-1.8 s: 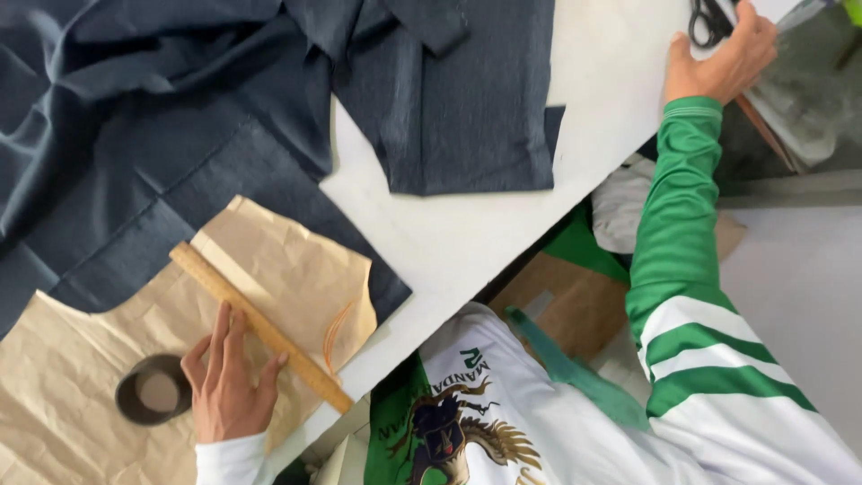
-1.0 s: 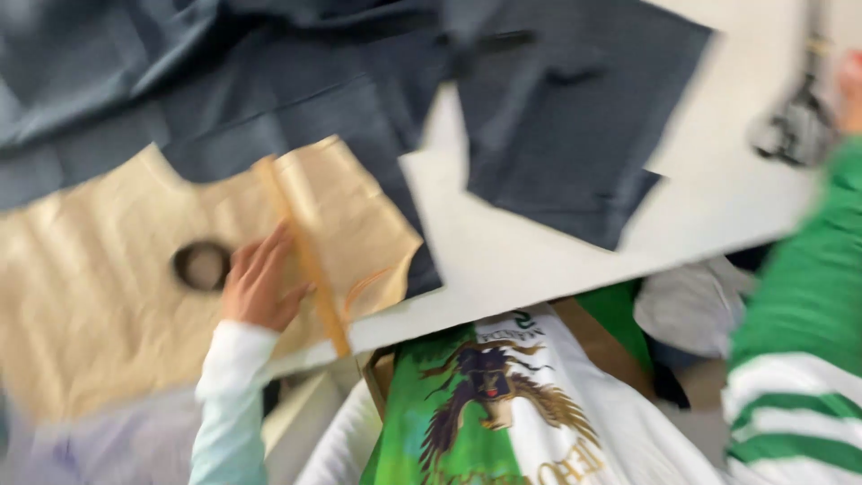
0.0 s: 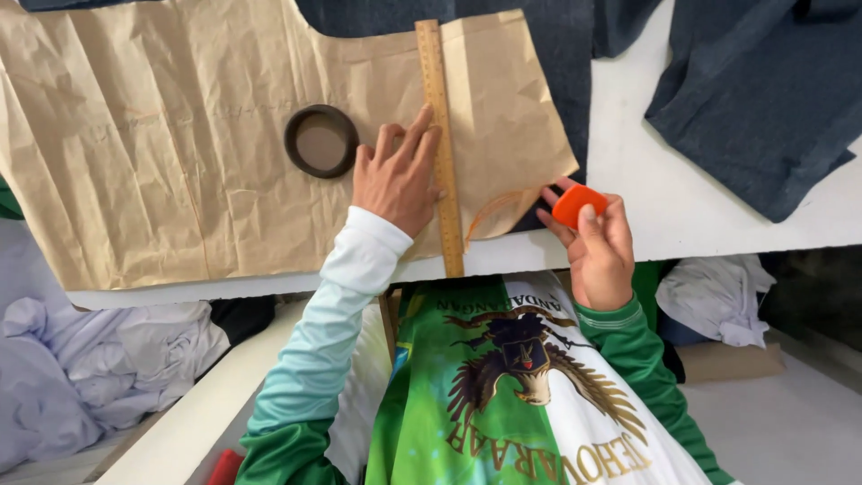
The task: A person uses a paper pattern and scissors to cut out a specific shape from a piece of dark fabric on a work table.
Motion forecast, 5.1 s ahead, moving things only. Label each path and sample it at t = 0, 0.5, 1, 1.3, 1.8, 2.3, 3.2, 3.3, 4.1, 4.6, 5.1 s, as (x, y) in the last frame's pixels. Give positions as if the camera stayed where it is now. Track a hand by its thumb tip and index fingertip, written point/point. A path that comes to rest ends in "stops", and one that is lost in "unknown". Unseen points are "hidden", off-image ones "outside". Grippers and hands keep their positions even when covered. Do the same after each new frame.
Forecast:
orange tailor's chalk: (579, 206) (585, 187) (568, 138) (547, 94) hidden hidden hidden hidden hidden (540, 290) (494, 292)
left hand: (434, 196)/(436, 134) (436, 195)/(437, 137) (439, 192)/(439, 135) (440, 191)/(439, 136) (424, 193)/(436, 140) (426, 190)/(435, 142) (439, 194)/(438, 126) (440, 195)/(440, 126) (419, 177)/(435, 122) (423, 178)/(434, 119) (440, 191)/(441, 129)
right hand: (587, 207)/(582, 202) (595, 193)/(589, 191) (588, 135)/(567, 125) (557, 97)/(543, 88) (498, 38)/(506, 34) (494, 20)/(501, 19) (516, 43)/(511, 40) (516, 46)/(512, 42) (493, 200)/(494, 186) (551, 281)/(532, 275) (466, 276)/(485, 279)

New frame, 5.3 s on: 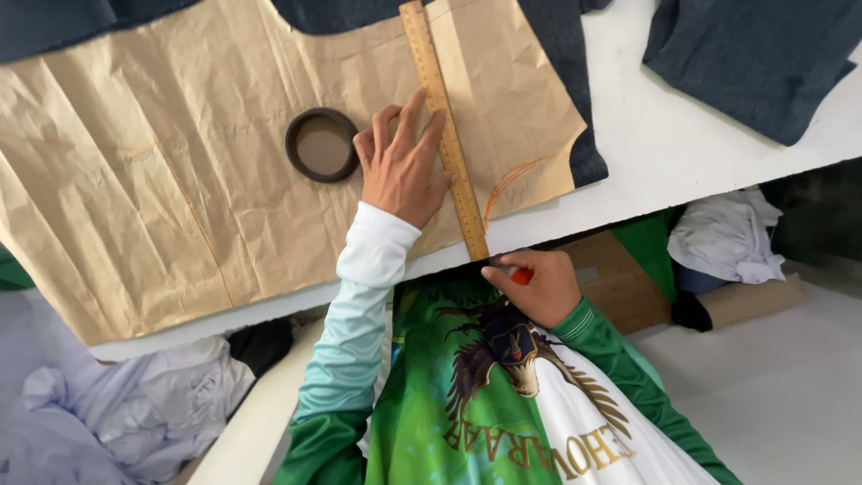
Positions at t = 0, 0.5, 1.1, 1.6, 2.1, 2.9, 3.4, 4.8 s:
wooden ruler: (446, 132) (451, 129) (495, 153) (561, 154) (801, 148) hidden hidden outside
orange tailor's chalk: (521, 276) (547, 279) (577, 282) (611, 300) (760, 286) (856, 246) outside outside
left hand: (443, 179)/(442, 118) (465, 160)/(440, 111) (452, 153)/(447, 115) (474, 178)/(468, 113) (481, 191)/(476, 115) (555, 184)/(547, 105) (569, 188)/(562, 100) (557, 200)/(578, 113)
right hand: (485, 271)/(500, 263) (499, 247)/(500, 269) (549, 256)/(547, 255) (586, 273)/(579, 271) (717, 267)/(707, 286) unknown

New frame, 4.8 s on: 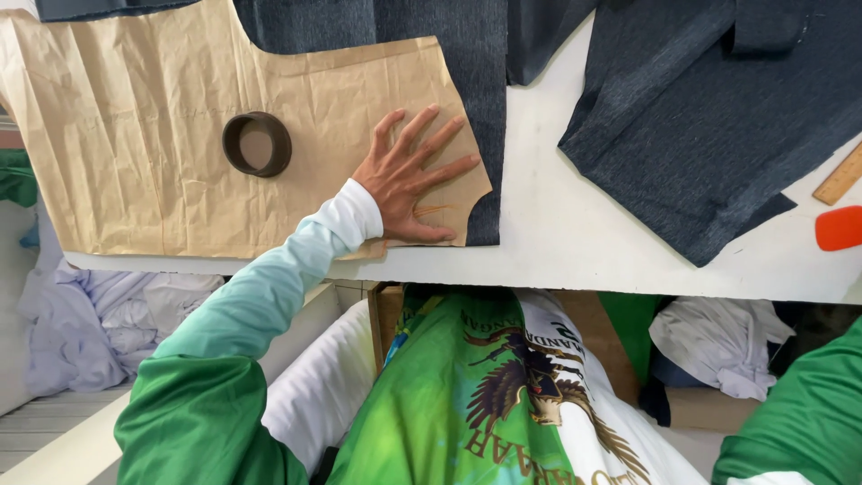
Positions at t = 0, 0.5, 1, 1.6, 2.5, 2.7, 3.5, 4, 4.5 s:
black tailor's scissors: hidden hidden (729, 422) (451, 349) (470, 321) (468, 321) (470, 323) (467, 312) (461, 304)
left hand: (451, 237)/(483, 161) (454, 237)/(486, 160) (462, 236)/(486, 152) (461, 228)/(482, 148) (468, 234)/(487, 149) stops

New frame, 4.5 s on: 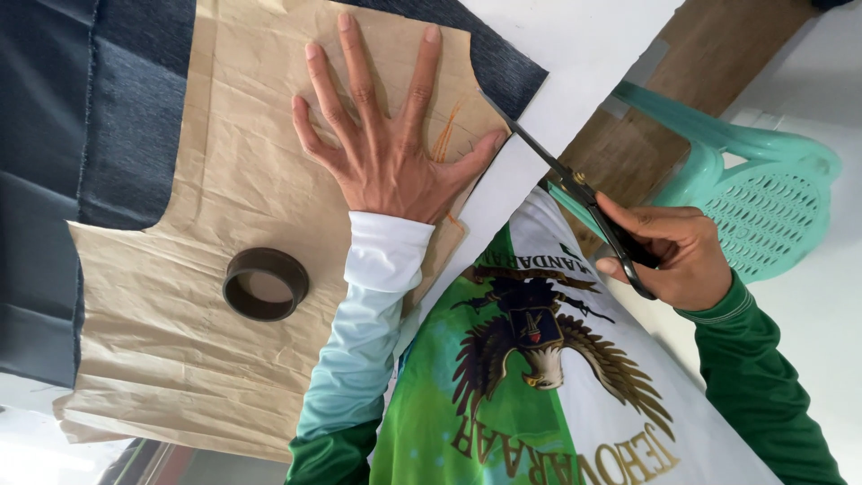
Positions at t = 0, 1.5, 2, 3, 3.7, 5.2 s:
black tailor's scissors: (574, 186) (525, 198) (517, 195) (502, 188) (487, 184) (674, 102)
small dark fabric scrap: hidden (517, 76) (517, 76) (517, 76) (517, 76) (721, 0)
left hand: (510, 124)/(430, 32) (489, 111)/(447, 39) (492, 116)/(453, 41) (486, 119)/(452, 44) (476, 112)/(450, 42) (478, 114)/(455, 29)
right hand: (597, 264)/(604, 196) (519, 276)/(543, 217) (501, 273)/(533, 217) (481, 268)/(514, 213) (461, 262)/(500, 207) (636, 198)/(691, 132)

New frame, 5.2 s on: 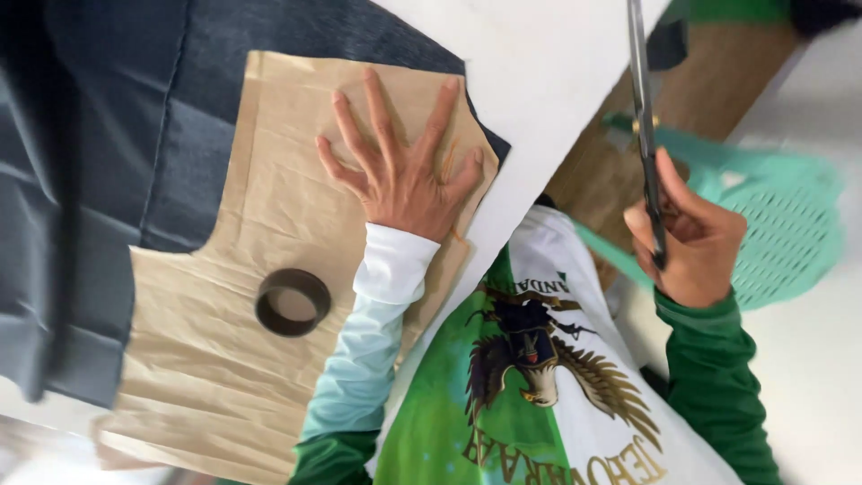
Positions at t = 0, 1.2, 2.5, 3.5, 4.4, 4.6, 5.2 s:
black tailor's scissors: (645, 128) (653, 44) (593, 58) (594, 62) (579, 61) (557, 61) (534, 62)
left hand: (475, 147)/(451, 80) (463, 91)/(324, 65) (463, 88)/(322, 61) stops
right hand: (623, 214)/(663, 153) (775, 61)/(696, 21) (669, 106)/(625, 47) (662, 116)/(625, 54) (651, 111)/(612, 47) (632, 110)/(590, 47) (610, 108)/(564, 50)

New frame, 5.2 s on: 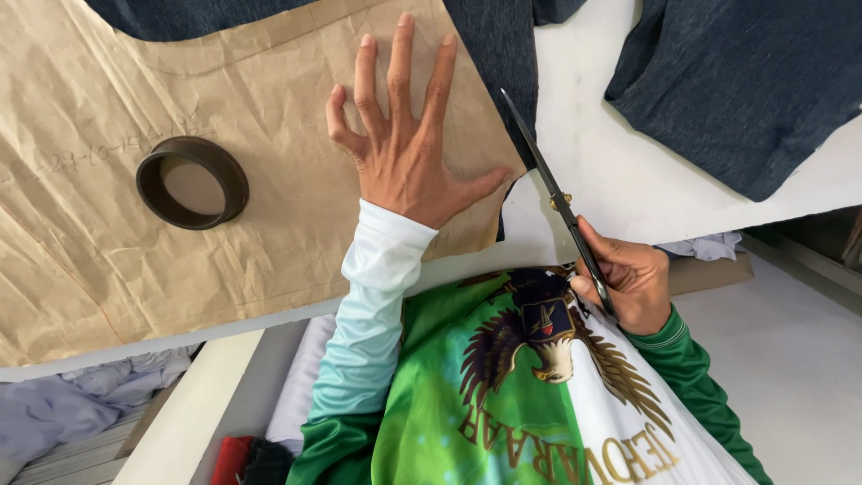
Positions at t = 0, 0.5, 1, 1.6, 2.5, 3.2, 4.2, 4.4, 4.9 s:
black tailor's scissors: (560, 203) (557, 197) (550, 181) (543, 163) (529, 134) (525, 116) (520, 100) (521, 101) (544, 91)
left hand: (509, 171)/(450, 40) (506, 171)/(451, 42) (505, 170)/(451, 38) (502, 135)/(446, 39) (466, 99)/outside (466, 98)/outside (466, 95)/outside (467, 93)/outside (460, 92)/(407, 6)
right hand: (571, 278)/(583, 220) (567, 273)/(582, 212) (562, 261)/(575, 199) (554, 248)/(566, 183) (542, 223)/(553, 155) (538, 208)/(549, 137) (542, 183)/(544, 124) (536, 193)/(546, 123) (586, 179)/(575, 108)

